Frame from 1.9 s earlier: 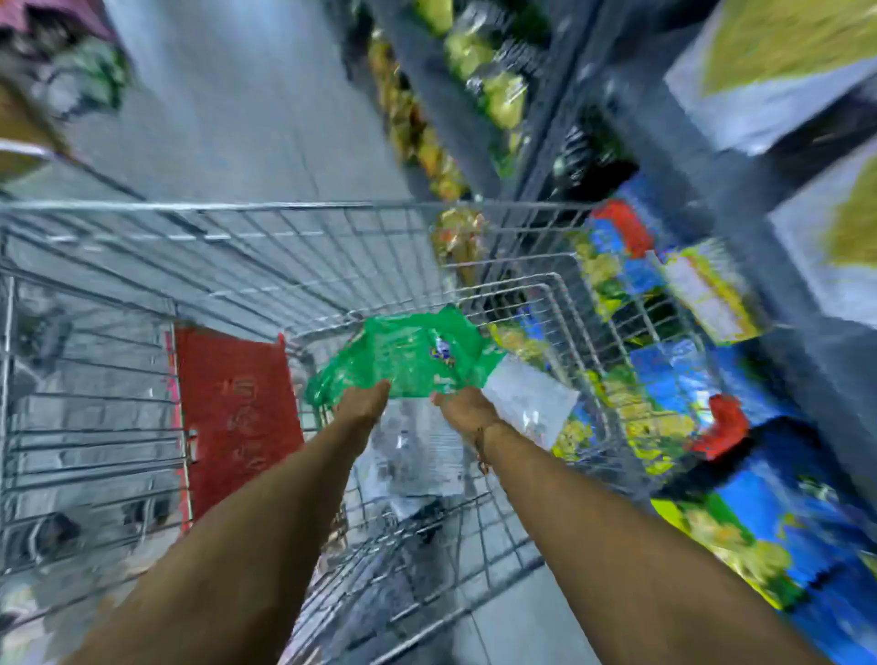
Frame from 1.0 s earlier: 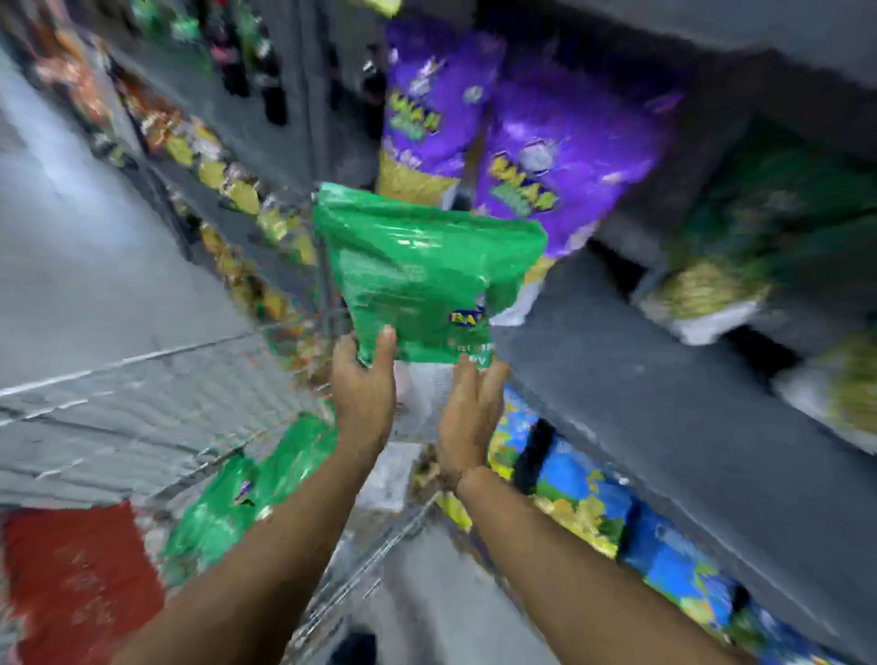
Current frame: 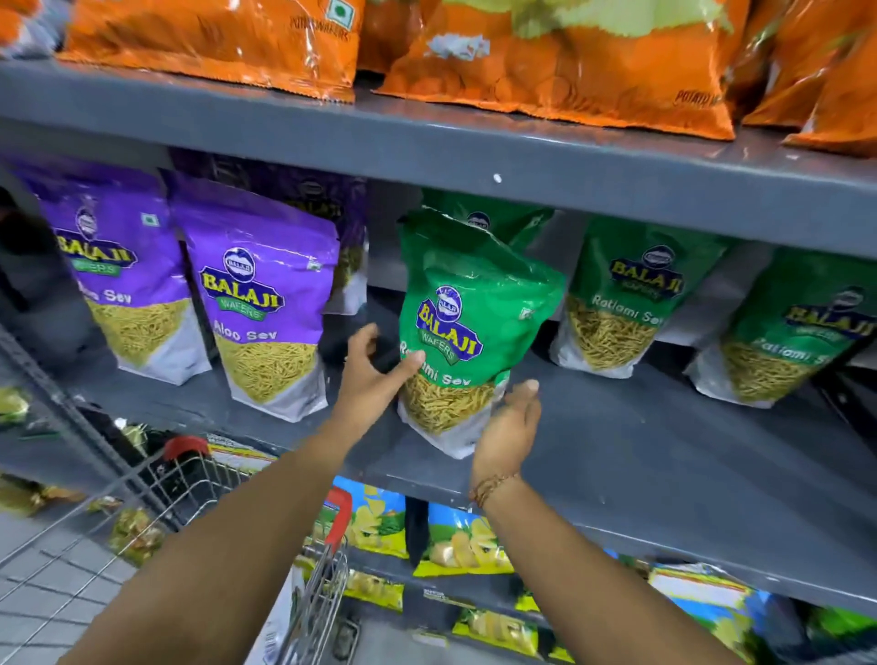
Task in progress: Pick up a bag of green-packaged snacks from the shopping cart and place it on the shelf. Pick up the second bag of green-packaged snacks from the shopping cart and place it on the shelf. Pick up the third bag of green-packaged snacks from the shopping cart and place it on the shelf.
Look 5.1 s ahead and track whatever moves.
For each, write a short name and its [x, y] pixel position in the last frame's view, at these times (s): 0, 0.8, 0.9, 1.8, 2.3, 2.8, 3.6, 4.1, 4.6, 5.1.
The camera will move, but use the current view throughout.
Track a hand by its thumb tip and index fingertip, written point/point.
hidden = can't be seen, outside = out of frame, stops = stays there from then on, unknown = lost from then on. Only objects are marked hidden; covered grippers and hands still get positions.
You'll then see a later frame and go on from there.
green Balaji Ratlami Sev bag: outside outside outside outside [267, 506] [675, 379] [660, 362] [697, 371] hidden hidden
left hand: [430, 356]/[392, 335] [167, 533]/[200, 537] outside outside [196, 627]/[227, 569] [573, 395]/[585, 399] [661, 414]/[589, 371] [571, 421]/[547, 407] outside outside
right hand: [518, 377]/[500, 373] [241, 510]/[238, 529] [126, 609]/[135, 623] outside [372, 562]/[374, 515] [715, 425]/[698, 413] [700, 419]/[673, 405] [666, 462]/[642, 472] [161, 603]/[167, 599] [209, 613]/[225, 602]

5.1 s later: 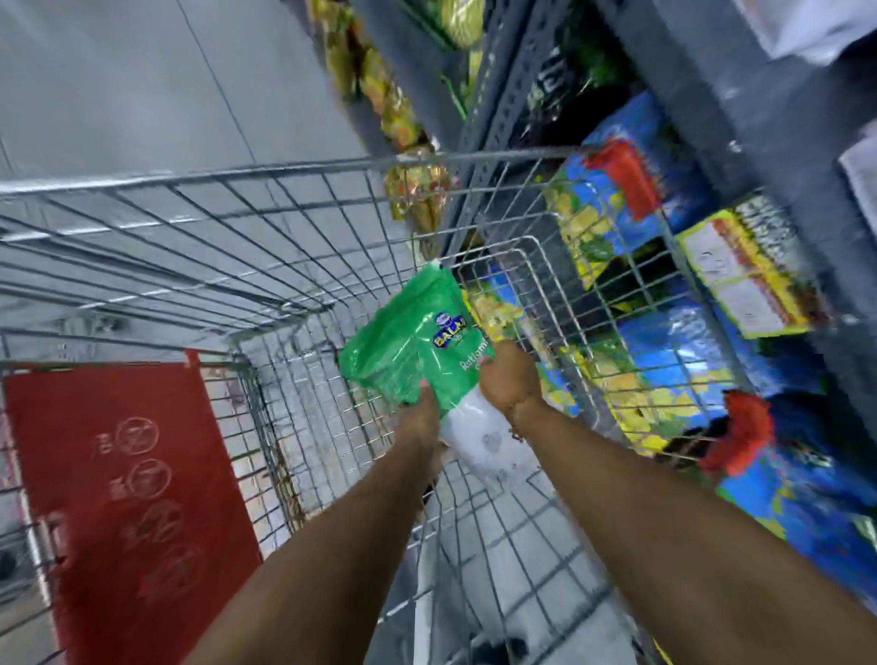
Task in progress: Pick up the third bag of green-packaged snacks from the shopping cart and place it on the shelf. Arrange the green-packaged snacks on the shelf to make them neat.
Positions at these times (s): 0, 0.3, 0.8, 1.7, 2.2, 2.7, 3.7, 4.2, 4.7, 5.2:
green Balaji Ratlami Sev bag: [445, 373] [531, 330] hidden hidden hidden hidden hidden hidden hidden hidden
left hand: [427, 377]/[435, 391] [489, 350]/[463, 331] unknown
right hand: [486, 357]/[496, 355] [616, 361]/[610, 343] unknown

